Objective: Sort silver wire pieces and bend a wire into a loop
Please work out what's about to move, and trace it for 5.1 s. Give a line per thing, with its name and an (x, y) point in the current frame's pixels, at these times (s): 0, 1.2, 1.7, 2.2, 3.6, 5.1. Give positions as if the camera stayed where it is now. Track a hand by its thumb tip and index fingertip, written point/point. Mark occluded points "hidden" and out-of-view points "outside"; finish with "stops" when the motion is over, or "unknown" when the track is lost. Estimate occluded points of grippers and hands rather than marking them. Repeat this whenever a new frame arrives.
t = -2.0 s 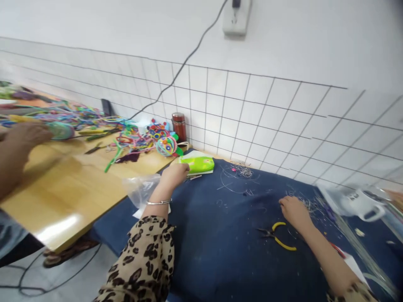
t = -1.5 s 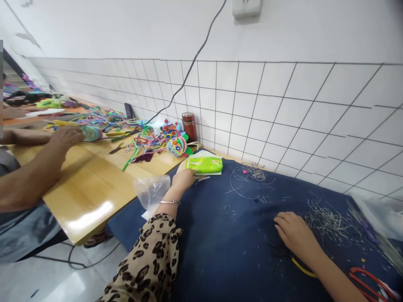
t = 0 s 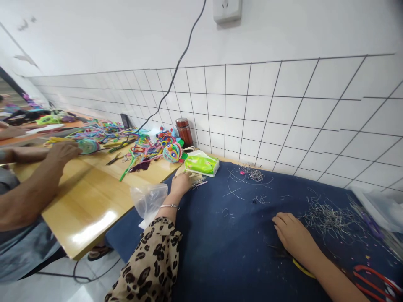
bundle of straight silver wire pieces: (198, 180) (198, 180) (198, 180) (200, 182) (205, 189) (206, 221)

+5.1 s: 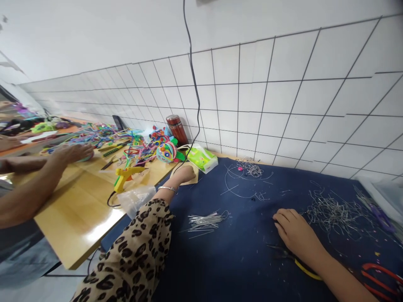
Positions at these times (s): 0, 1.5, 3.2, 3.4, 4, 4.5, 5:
bundle of straight silver wire pieces: (205, 221) (205, 221) (205, 221) (205, 221) (212, 220) (212, 212) (210, 206)
left hand: (196, 174)/(195, 171) (182, 184)/(180, 180) (184, 189)/(185, 185) (194, 202)/(198, 199) (202, 230)/(206, 218) (202, 219)/(202, 220) (207, 219)/(206, 224)

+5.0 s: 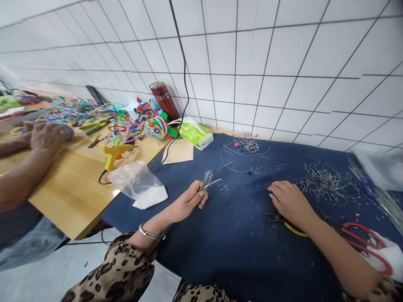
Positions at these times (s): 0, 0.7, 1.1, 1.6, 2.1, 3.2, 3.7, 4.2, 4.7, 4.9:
bundle of straight silver wire pieces: (207, 180) (236, 196) (230, 201) (234, 202) (231, 197) (243, 193) (259, 190) (266, 189) (255, 186) (224, 178)
left hand: (204, 192)/(203, 196) (230, 208)/(234, 206) (218, 214)/(222, 212) (205, 206)/(211, 198) (200, 192)/(199, 192) (207, 234)/(206, 238) (228, 214)/(231, 216) (237, 219)/(235, 221) (227, 199)/(226, 201) (212, 188)/(212, 189)
right hand: (273, 194)/(269, 191) (225, 195)/(225, 201) (214, 203)/(217, 208) (219, 208)/(221, 211) (217, 203)/(221, 208) (230, 198)/(234, 204) (246, 196)/(250, 203) (255, 195)/(257, 202) (245, 195)/(243, 198) (212, 186)/(213, 191)

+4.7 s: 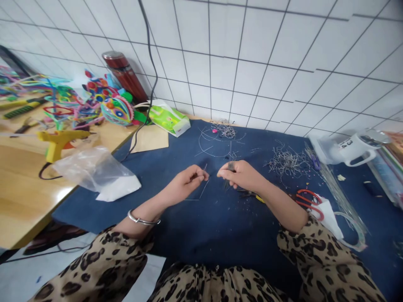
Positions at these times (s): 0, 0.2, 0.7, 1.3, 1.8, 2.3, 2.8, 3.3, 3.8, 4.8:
bundle of straight silver wire pieces: (231, 167) (198, 161) (189, 167) (187, 169) (179, 167) (171, 162) (174, 162) (178, 162) (175, 162) (178, 164)
small pale pink tube: hidden hidden hidden hidden (183, 164) (175, 158) (179, 159) stops
left hand: (204, 179)/(203, 181) (189, 170)/(189, 172) (186, 174)/(186, 176) (188, 179)/(192, 185) (184, 172)/(190, 173) (178, 168)/(184, 169) (181, 171)/(186, 172) (183, 172)/(188, 174) (182, 171)/(188, 173) (183, 170)/(189, 167)
right hand: (220, 172)/(219, 176) (189, 167)/(190, 172) (186, 172)/(186, 170) (179, 176)/(178, 171) (236, 185)/(235, 187) (232, 186)/(232, 189) (235, 185)/(232, 185) (235, 183)/(223, 176) (180, 170)/(181, 172) (191, 173)/(190, 176)

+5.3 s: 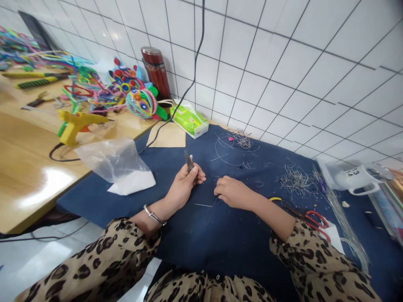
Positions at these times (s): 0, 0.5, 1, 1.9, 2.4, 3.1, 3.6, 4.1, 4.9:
bundle of straight silver wire pieces: (189, 161) (185, 161) (185, 161) (183, 157) (188, 156) (188, 160) (172, 153) (190, 162) (197, 166)
small pale pink tube: (191, 158) (188, 157) (188, 157) (185, 152) (191, 154) (190, 155) (174, 149) (192, 156) (200, 164)
single silver wire piece: (203, 205) (203, 205) (200, 205) (199, 170) (193, 183) hidden hidden hidden hidden
left hand: (198, 168)/(201, 170) (193, 167)/(197, 168) (193, 167)/(197, 169) (192, 160)/(194, 162) (196, 163)/(201, 160) (196, 163)/(198, 162) (185, 156)/(186, 155) (198, 166)/(201, 161) (202, 170)/(205, 170)
right hand: (221, 196)/(218, 196) (215, 201)/(216, 202) (208, 204)/(209, 205) (206, 170)/(204, 171) (201, 168)/(201, 171) (193, 184)/(196, 186) (201, 177)/(199, 179) (202, 175)/(200, 178) (206, 165)/(203, 160)

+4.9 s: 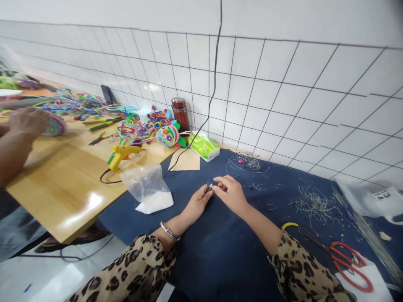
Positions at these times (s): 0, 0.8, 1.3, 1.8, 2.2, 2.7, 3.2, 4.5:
bundle of straight silver wire pieces: (208, 188) (210, 189) (210, 189) (209, 189) (210, 189) (215, 196) (238, 211) (258, 203)
small pale pink tube: (212, 185) (223, 182) (227, 186) (214, 174) stops
left hand: (213, 191)/(216, 191) (214, 191)/(217, 195) (213, 191)/(217, 195) (213, 190)/(216, 193) (213, 192)/(215, 196) (219, 205)/(216, 209) (237, 222)/(243, 214) (259, 209)/(258, 186)
right hand: (216, 186)/(214, 182) (230, 175)/(228, 177) (228, 179)/(226, 179) (216, 173)/(214, 165) (217, 190)/(209, 185) (212, 200)/(206, 193) (234, 209)/(228, 214) (257, 205)/(253, 198)

